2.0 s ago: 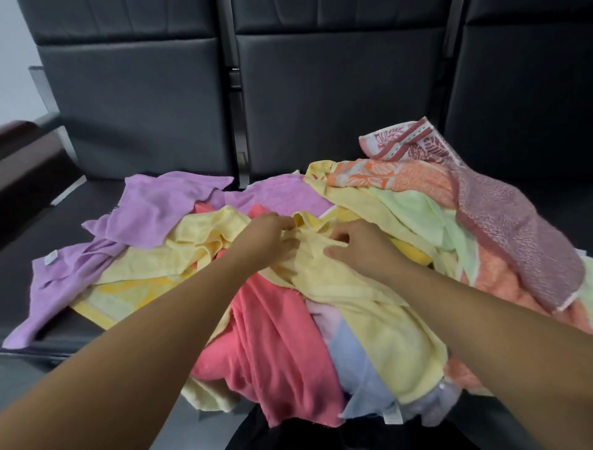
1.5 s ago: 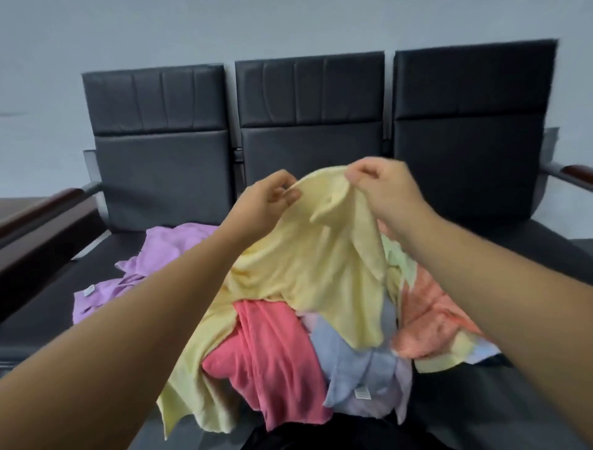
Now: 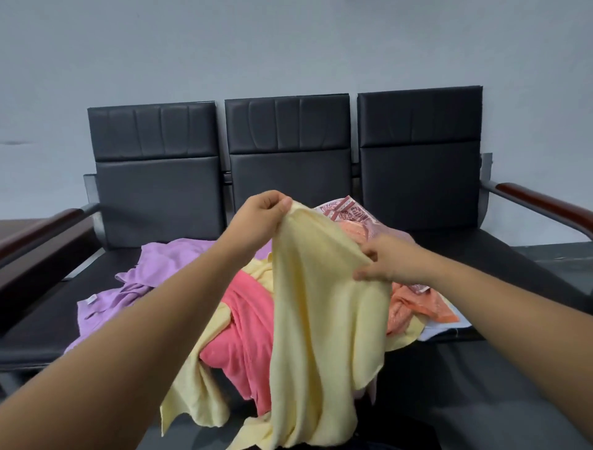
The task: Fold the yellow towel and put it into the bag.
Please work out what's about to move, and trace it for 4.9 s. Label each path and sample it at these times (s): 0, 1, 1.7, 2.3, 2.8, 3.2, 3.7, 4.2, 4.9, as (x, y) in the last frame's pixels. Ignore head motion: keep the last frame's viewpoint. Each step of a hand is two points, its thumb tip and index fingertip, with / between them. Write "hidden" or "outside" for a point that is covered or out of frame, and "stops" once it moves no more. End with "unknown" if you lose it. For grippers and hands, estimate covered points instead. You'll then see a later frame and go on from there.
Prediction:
pale yellow towel: (320, 329) (306, 289) (314, 316) (317, 298) (327, 305) (324, 293) (321, 296) (317, 295) (315, 341)
left hand: (289, 200)/(295, 215) (225, 182)/(230, 191) (300, 191)/(301, 191) (299, 228)/(277, 235) (281, 217)/(266, 218) (280, 193)/(276, 185) (297, 169)/(291, 175) (319, 259)/(319, 257) (289, 281)/(295, 267)
right hand: (351, 275)/(369, 273) (397, 166)/(400, 164) (341, 194)/(331, 190) (340, 175)/(342, 184) (358, 197)/(364, 201) (364, 179)/(367, 185) (343, 178)/(342, 172) (336, 181)/(340, 173) (336, 297)/(329, 293)

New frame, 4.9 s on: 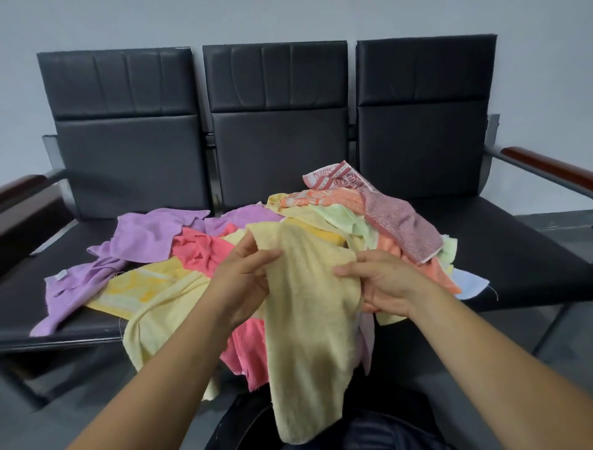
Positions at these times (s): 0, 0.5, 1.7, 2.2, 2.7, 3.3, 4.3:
pale yellow towel: (310, 320) (312, 310) (315, 298) (313, 304) (315, 308) (317, 310) (323, 313)
left hand: (280, 254)/(286, 238) (269, 240)/(275, 238) (261, 234)/(275, 232) (262, 239)/(274, 249) (257, 238)/(259, 242) (262, 240)/(258, 247) (273, 261)/(263, 230)
right hand: (334, 271)/(326, 266) (351, 230)/(333, 228) (368, 218)/(347, 217) (351, 238)/(343, 234) (359, 234)/(351, 230) (360, 243)/(355, 236) (364, 242)/(364, 223)

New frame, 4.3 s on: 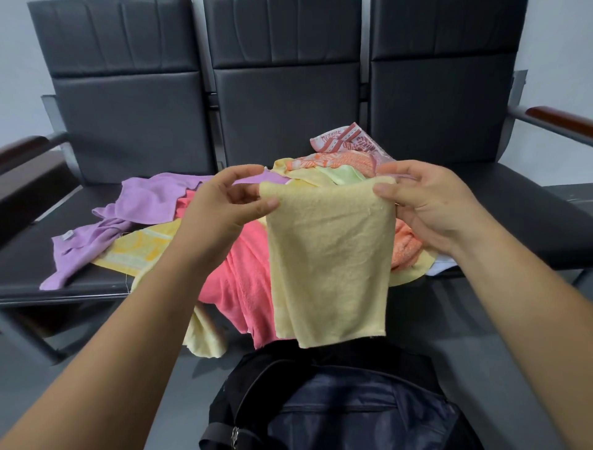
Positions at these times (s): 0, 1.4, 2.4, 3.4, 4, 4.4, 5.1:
pale yellow towel: (329, 263) (332, 275) (318, 239) (327, 277) (338, 344) (324, 419) (303, 418)
left hand: (277, 204)/(267, 175) (309, 222)/(318, 208) (284, 222)/(282, 186) (286, 247)/(285, 234) (302, 311)/(298, 312) (299, 379)/(293, 384) (272, 421)/(263, 423)
right hand: (375, 189)/(375, 171) (362, 192)/(345, 196) (361, 220)/(343, 210) (354, 250)/(354, 239) (359, 309)/(355, 304) (339, 382)/(338, 382) (328, 418)/(332, 407)

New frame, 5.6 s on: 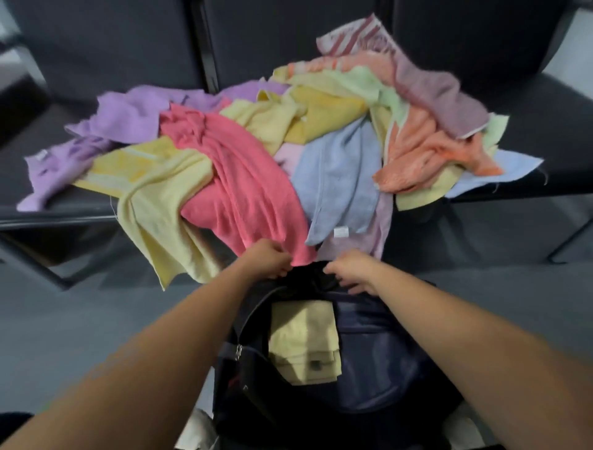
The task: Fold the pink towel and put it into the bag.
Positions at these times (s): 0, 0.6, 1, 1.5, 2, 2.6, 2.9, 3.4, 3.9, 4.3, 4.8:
coral pink towel: (252, 181) (252, 181) (245, 175) (273, 147) (323, 226) (315, 211) (300, 240) (315, 242) (328, 228) (312, 205) (338, 227)
left hand: (286, 261)/(288, 268) (249, 156)/(240, 150) (232, 153)/(220, 155) (249, 108)/(238, 90) (297, 149)/(297, 155) (316, 161)/(316, 169) (302, 171)/(309, 180) (242, 141)/(214, 128) (311, 157)/(310, 165) (267, 158)/(262, 150) (289, 137)/(293, 147)
right hand: (323, 270)/(326, 270) (310, 149)/(320, 144) (267, 176)/(277, 175) (302, 124)/(300, 133) (339, 139)/(333, 129) (325, 193)/(302, 139) (310, 201)/(290, 144) (359, 237)/(371, 227) (341, 180)/(342, 157) (359, 132)/(351, 110) (327, 171)/(318, 156)

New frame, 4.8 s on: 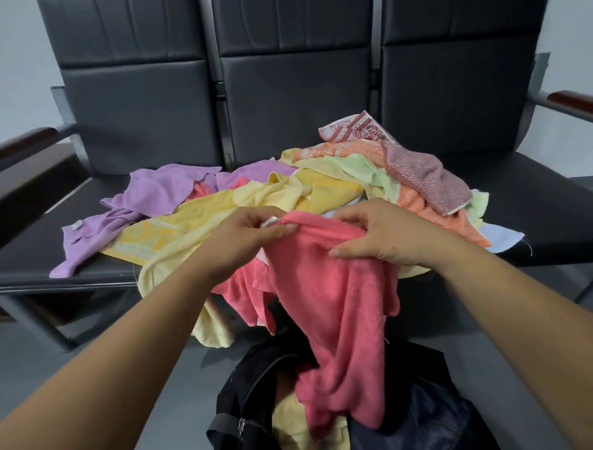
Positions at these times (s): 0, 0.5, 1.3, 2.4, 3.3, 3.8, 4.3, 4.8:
coral pink towel: (338, 311) (317, 299) (329, 318) (320, 298) (317, 252) (309, 247) (307, 265) (305, 258)
left hand: (297, 227)/(300, 234) (257, 213)/(243, 218) (280, 232)/(288, 224) (271, 215)/(271, 212) (271, 95)/(272, 102) (307, 199)/(316, 194) (292, 175)/(302, 174) (264, 189)/(277, 173)
right hand: (329, 254)/(321, 240) (372, 243)/(380, 238) (358, 216)/(355, 204) (355, 202)/(366, 197) (352, 104)/(350, 97) (329, 104)/(328, 98) (342, 161)/(333, 169) (343, 204)/(337, 195)

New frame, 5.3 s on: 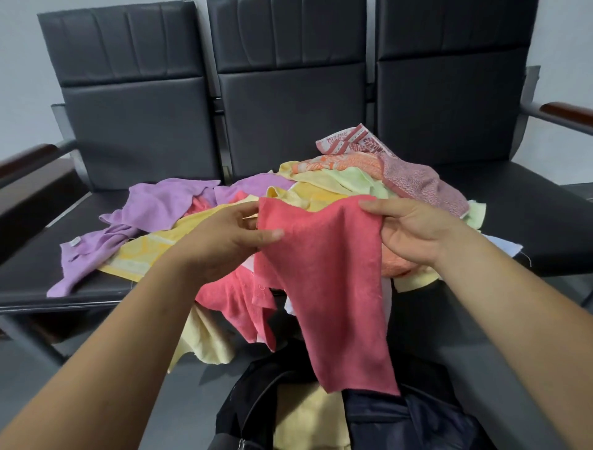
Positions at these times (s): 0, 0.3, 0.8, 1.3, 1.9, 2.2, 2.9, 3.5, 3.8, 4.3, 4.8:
coral pink towel: (334, 288) (325, 289) (323, 300) (320, 268) (322, 261) (326, 277) (320, 269) (323, 272) (325, 274) (319, 270) (352, 299)
left hand: (287, 236)/(291, 219) (276, 217)/(275, 227) (267, 217)/(270, 212) (272, 215)/(275, 201) (272, 211)/(275, 195) (262, 197)/(261, 212) (267, 196)/(261, 217) (268, 211)/(265, 214) (278, 218)/(272, 202) (290, 207)/(290, 212) (315, 283)/(321, 279)
right hand: (357, 203)/(343, 195) (354, 203)/(351, 200) (355, 200)/(347, 194) (367, 187)/(352, 182) (370, 184)/(352, 178) (363, 198)/(356, 193) (364, 195)/(357, 194) (363, 202)/(359, 200) (360, 207)/(361, 184) (351, 222)/(348, 209) (370, 182)/(361, 171)

